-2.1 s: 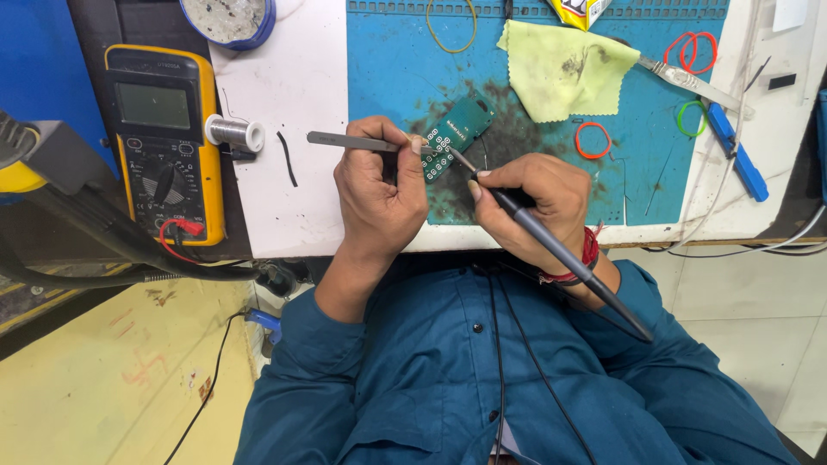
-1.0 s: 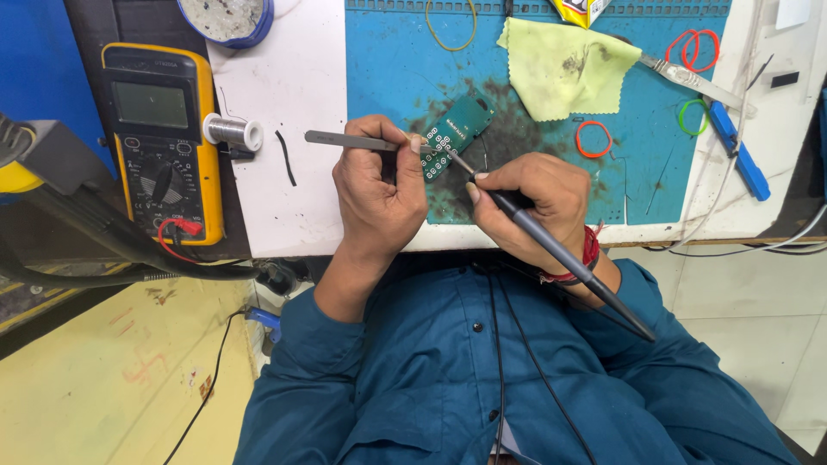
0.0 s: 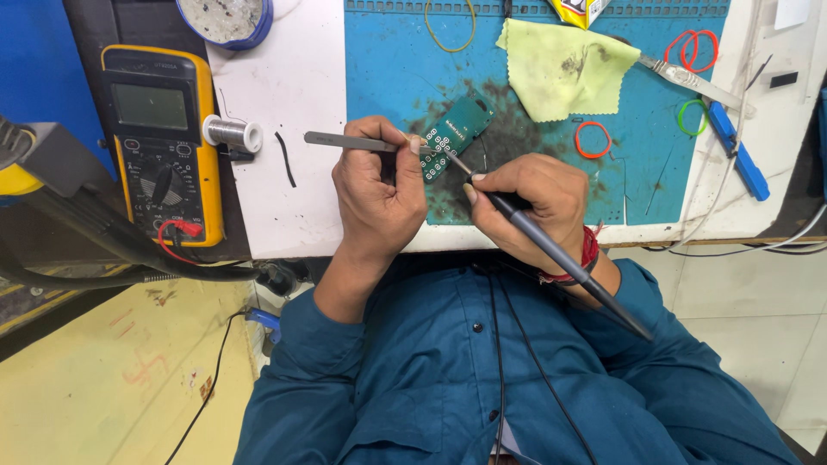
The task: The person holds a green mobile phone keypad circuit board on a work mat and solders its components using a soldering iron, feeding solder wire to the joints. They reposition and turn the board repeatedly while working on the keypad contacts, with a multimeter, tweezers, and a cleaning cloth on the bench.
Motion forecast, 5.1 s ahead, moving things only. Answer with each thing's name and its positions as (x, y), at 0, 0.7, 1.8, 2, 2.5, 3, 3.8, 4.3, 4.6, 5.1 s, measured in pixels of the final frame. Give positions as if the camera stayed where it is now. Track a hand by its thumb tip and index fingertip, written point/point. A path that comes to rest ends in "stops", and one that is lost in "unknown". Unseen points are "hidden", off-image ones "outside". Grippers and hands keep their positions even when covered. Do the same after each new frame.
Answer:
grey soldering iron: (532, 231) (531, 231) (511, 191) (504, 183) (556, 193) (562, 224) (540, 235) stops
right hand: (474, 189)/(484, 181) (473, 189)/(483, 180) (486, 153)/(483, 131) (482, 146)/(471, 116) (505, 151)/(527, 125) (498, 183)/(513, 174) (481, 191)/(493, 182) stops

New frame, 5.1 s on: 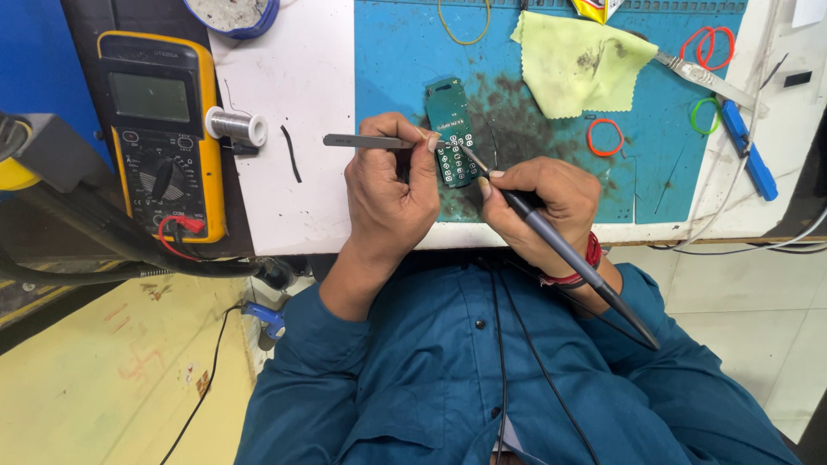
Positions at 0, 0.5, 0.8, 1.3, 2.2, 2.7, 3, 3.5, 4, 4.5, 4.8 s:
grey soldering iron: (545, 230) (541, 229) (542, 229) (541, 230) (534, 210) (543, 221) stops
right hand: (486, 187)/(498, 177) (486, 183)/(496, 175) (486, 186)/(499, 178) (483, 183)/(494, 173) (487, 175)/(505, 157) (476, 182)/(496, 165) stops

